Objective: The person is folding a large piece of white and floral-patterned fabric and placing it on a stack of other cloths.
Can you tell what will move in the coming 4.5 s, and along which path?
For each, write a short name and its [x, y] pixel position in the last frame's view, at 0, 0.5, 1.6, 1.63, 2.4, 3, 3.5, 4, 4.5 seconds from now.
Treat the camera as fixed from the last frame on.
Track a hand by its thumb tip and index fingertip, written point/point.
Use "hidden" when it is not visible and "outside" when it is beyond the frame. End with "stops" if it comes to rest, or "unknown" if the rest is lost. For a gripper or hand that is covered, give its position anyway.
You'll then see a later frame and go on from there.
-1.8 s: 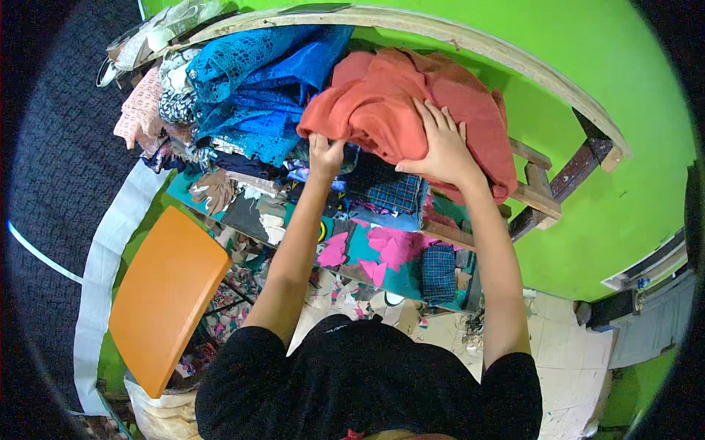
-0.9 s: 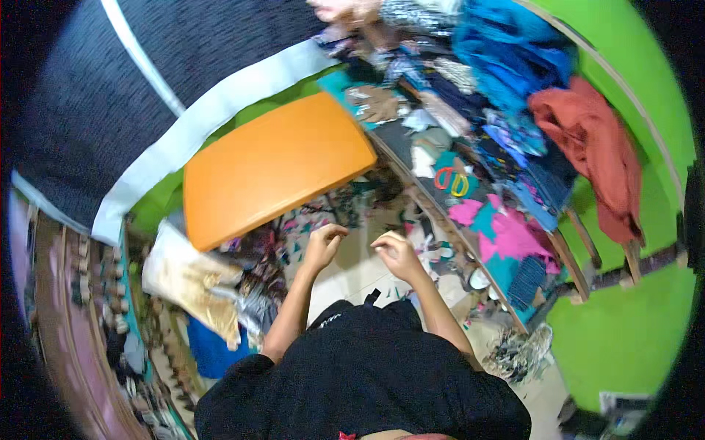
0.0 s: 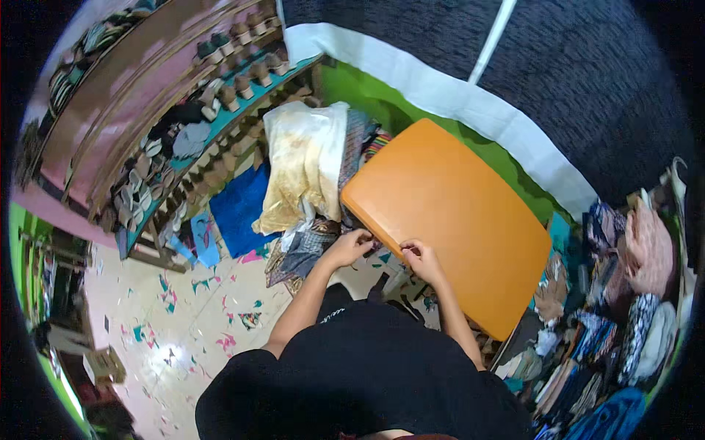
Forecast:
white floral satin fabric: [303, 163] [303, 163] [307, 146] [306, 145] [299, 125] [303, 127] [329, 158] [328, 160] [448, 137]
left hand: [371, 246]/[369, 236] [336, 199]/[334, 197] [303, 154]/[300, 153] [302, 153]/[299, 152] [291, 118]/[288, 121] [317, 119]/[320, 115] [288, 185]/[295, 195] [303, 137]/[311, 141] [502, 189]/[506, 169]
right hand: [406, 251]/[403, 248] [347, 196]/[346, 193] [347, 181]/[348, 183] [346, 181]/[347, 183] [345, 175]/[347, 178] [347, 129]/[344, 126] [349, 138]/[343, 137] [380, 169]/[379, 166] [478, 264]/[482, 263]

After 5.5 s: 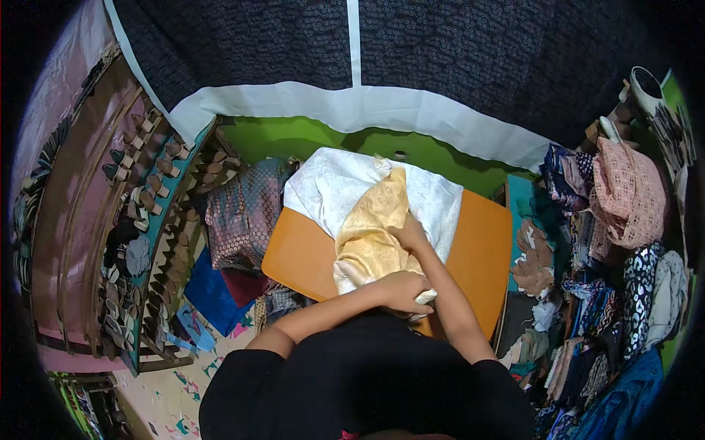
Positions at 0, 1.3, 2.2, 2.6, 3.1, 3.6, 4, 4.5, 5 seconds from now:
white floral satin fabric: [374, 220] [376, 239] [386, 234] [376, 233] [361, 239] [357, 237] [332, 241] [332, 244] [352, 242]
left hand: [430, 310]/[429, 293] [363, 228]/[346, 218] [325, 263]/[327, 264] [241, 190]/[256, 181] [215, 221]/[227, 213] [268, 257]/[273, 255] [208, 215]/[218, 212] [219, 212]/[219, 202] [237, 241]/[251, 240]
right hand: [390, 227]/[399, 211] [438, 245]/[437, 244] [452, 266]/[479, 266] [393, 273]/[410, 245] [424, 293]/[441, 273] [373, 254]/[387, 250] [444, 226]/[435, 225] [491, 204]/[477, 197] [417, 269]/[421, 269]

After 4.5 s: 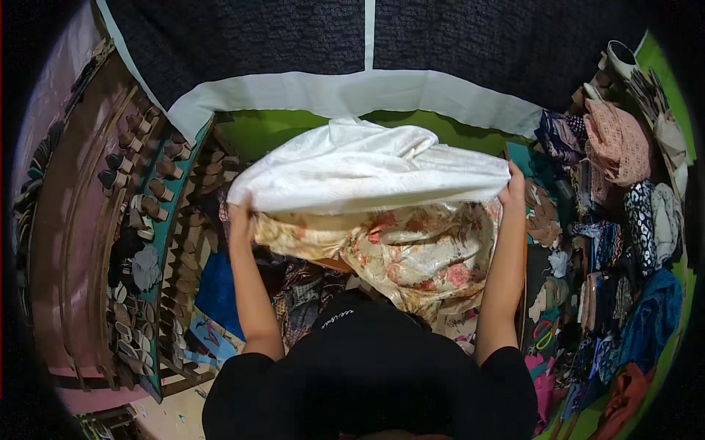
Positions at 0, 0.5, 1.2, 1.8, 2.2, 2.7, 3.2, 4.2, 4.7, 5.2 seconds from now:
white floral satin fabric: [380, 209] [390, 210] [404, 213] [391, 215] [397, 211] [406, 212] [417, 200] [404, 204] [411, 191] [406, 201]
left hand: [252, 194]/[248, 185] [272, 224]/[283, 224] [365, 227]/[363, 213] [260, 240]/[252, 240] [359, 196]/[361, 197] [334, 179]/[347, 180] [351, 73]/[362, 79] [368, 189]/[373, 181] [221, 202]/[226, 198] [322, 244]/[318, 240]
right hand: [510, 161]/[497, 157] [452, 228]/[452, 230] [418, 195]/[417, 196] [528, 197]/[521, 192] [377, 252]/[377, 231] [399, 272]/[416, 239] [505, 146]/[494, 141] [464, 201]/[461, 196] [564, 128]/[557, 119] [484, 115]/[497, 103]

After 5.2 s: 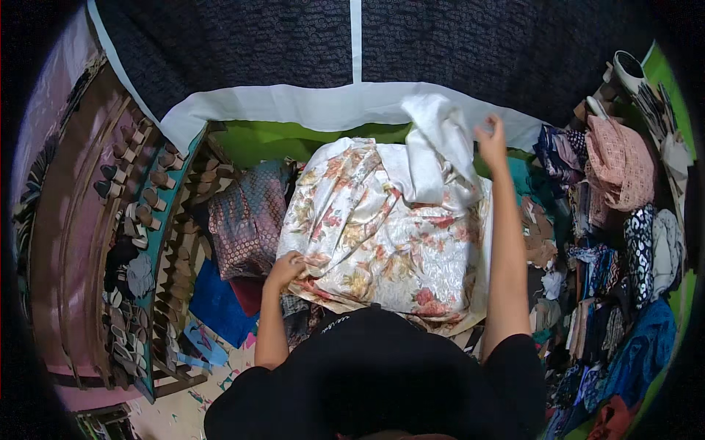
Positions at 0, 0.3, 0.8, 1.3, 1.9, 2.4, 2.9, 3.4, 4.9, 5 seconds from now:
white floral satin fabric: [386, 225] [384, 228] [386, 234] [390, 253] [396, 291] [398, 288] [398, 248] [385, 233] [361, 322] [365, 328]
left hand: [303, 265]/[300, 261] [323, 272]/[309, 257] [283, 200]/[289, 196] [238, 219]/[242, 210] [331, 357]/[329, 348] [334, 352]/[320, 343] [355, 249]/[340, 235] [341, 269]/[339, 275] [238, 389]/[239, 370] [262, 403]/[265, 386]
right hand: [472, 132]/[488, 119] [417, 256]/[445, 242] [463, 266]/[464, 267] [530, 251]/[527, 251] [468, 344]/[466, 342] [456, 357]/[458, 363] [441, 273]/[452, 266] [394, 232]/[394, 216] [407, 385]/[415, 381] [401, 377]/[410, 372]

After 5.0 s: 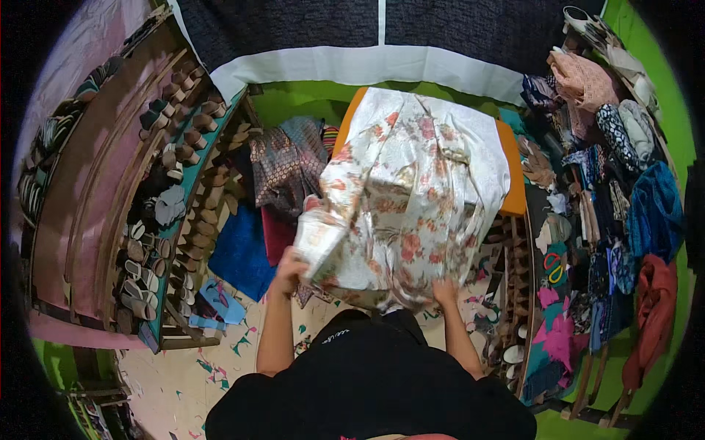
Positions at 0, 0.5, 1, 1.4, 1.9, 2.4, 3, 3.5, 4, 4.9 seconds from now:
white floral satin fabric: [402, 198] [413, 206] [421, 212] [427, 221] [453, 171] [430, 147] [421, 137] [393, 123] [384, 94] [432, 151]
left hand: [301, 269]/[307, 251] [355, 300]/[356, 285] [374, 301]/[381, 291] [359, 187]/[388, 197] [354, 93]/[372, 92] [341, 158]/[349, 156] [375, 142]/[373, 151] [367, 119]/[378, 121] [348, 60]/[352, 67] [386, 133]/[376, 128]
right hand: [434, 279]/[440, 280] [418, 206]/[407, 208] [471, 200]/[448, 182] [453, 290]/[434, 242] [505, 240]/[489, 201] [495, 189]/[498, 174] [446, 177]/[472, 167] [406, 126]/[404, 121] [408, 92]/[410, 87] [463, 207]/[471, 217]

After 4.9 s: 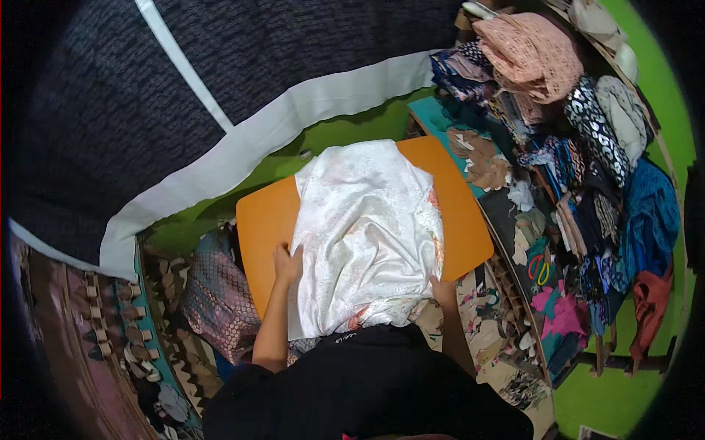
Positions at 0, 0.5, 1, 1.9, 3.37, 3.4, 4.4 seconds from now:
white floral satin fabric: [366, 236] [391, 240] [408, 236] [365, 248] [374, 327] [374, 326] [405, 374]
left hand: [303, 248]/[288, 243] [350, 293]/[348, 286] [348, 281]/[365, 274] [294, 332]/[279, 329] [313, 402]/[325, 376] [328, 403]/[337, 378] [334, 439]/[337, 419]
right hand: [429, 281]/[440, 280] [474, 221]/[464, 218] [478, 247]/[491, 236] [471, 263]/[475, 254] [504, 310]/[481, 305] [492, 316]/[469, 315] [506, 335]/[487, 335]

